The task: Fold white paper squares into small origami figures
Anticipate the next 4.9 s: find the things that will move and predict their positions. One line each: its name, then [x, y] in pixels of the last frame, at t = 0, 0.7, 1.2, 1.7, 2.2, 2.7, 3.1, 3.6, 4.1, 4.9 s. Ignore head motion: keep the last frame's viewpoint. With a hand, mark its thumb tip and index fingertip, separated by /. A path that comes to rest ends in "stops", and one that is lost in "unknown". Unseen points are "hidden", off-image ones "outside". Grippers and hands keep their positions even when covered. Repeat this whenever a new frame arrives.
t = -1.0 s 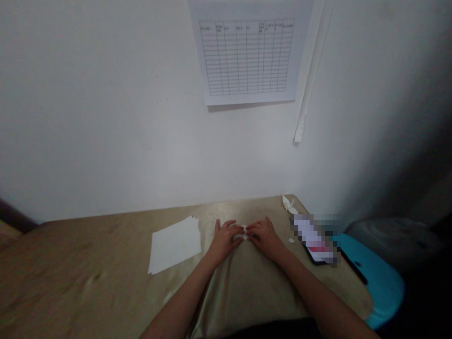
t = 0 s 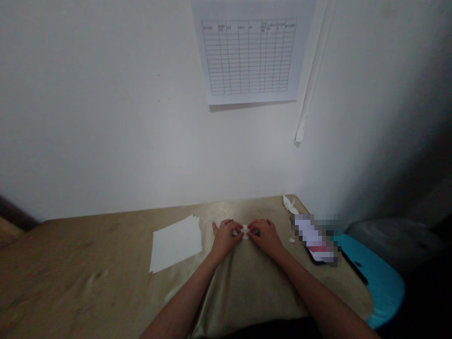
right hand: [250, 232]/[249, 233] [250, 232]/[249, 234] [250, 232]/[248, 228] [248, 231]/[247, 229] [255, 233]/[248, 229] [258, 234]/[247, 230] [249, 233]/[248, 231] [253, 233]/[246, 228] [258, 234]/[247, 229] [253, 226]/[250, 222]

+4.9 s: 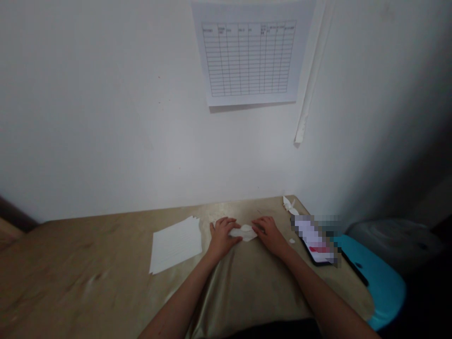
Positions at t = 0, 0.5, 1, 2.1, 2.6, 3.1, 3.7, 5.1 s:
left hand: [240, 238]/[240, 228] [241, 237]/[241, 224] [241, 234]/[244, 228] [246, 237]/[246, 236] [241, 237]/[242, 237] [243, 235]/[243, 236] stops
right hand: [254, 227]/[251, 223] [253, 230]/[253, 229] [255, 233]/[252, 232] [255, 235]/[253, 237] [254, 233]/[253, 234] [254, 232]/[254, 234] [253, 232]/[254, 235] [249, 234]/[252, 232]

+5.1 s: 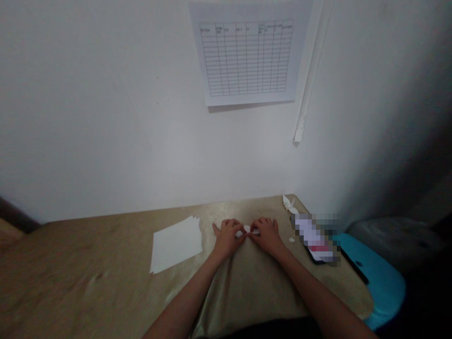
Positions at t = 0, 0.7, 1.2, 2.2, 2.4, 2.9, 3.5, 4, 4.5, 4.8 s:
left hand: [246, 236]/[245, 233] [239, 239]/[244, 233] [238, 239]/[244, 234] [239, 237]/[243, 233] [237, 238]/[243, 233] [240, 233]/[242, 229] [238, 238]/[244, 224] [244, 242]/[242, 230] [237, 239]/[245, 229] [242, 239]/[245, 228]
right hand: [249, 234]/[252, 231] [255, 234]/[248, 231] [259, 235]/[248, 232] [260, 234]/[252, 232] [261, 234]/[254, 231] [253, 239]/[251, 239] [259, 234]/[250, 228] [254, 235]/[247, 229] stops

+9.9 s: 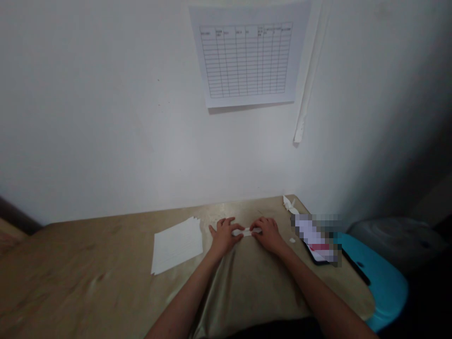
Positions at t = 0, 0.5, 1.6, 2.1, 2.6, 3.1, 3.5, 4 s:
left hand: [241, 236]/[244, 229] [240, 237]/[242, 228] [244, 231]/[243, 226] [240, 226]/[242, 224] [241, 228]/[244, 225] stops
right hand: [254, 233]/[251, 230] [259, 233]/[252, 229] [255, 226]/[254, 225] [251, 229]/[251, 226] [251, 228]/[250, 225] [251, 229]/[250, 226] [251, 230]/[251, 225] [253, 226]/[251, 216]

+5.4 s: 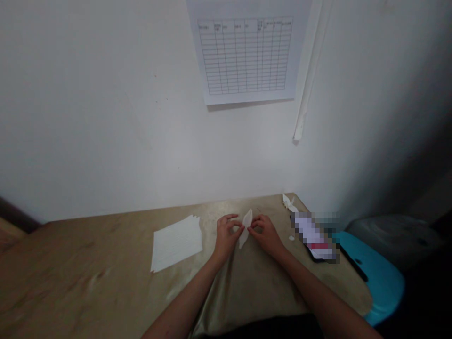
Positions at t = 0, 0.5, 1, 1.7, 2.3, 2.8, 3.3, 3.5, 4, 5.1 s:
right hand: [249, 228]/[250, 231] [249, 228]/[251, 232] [247, 228]/[249, 230] [248, 228]/[250, 232] [248, 227]/[249, 230] [254, 223]/[253, 214] [252, 225]/[252, 226] stops

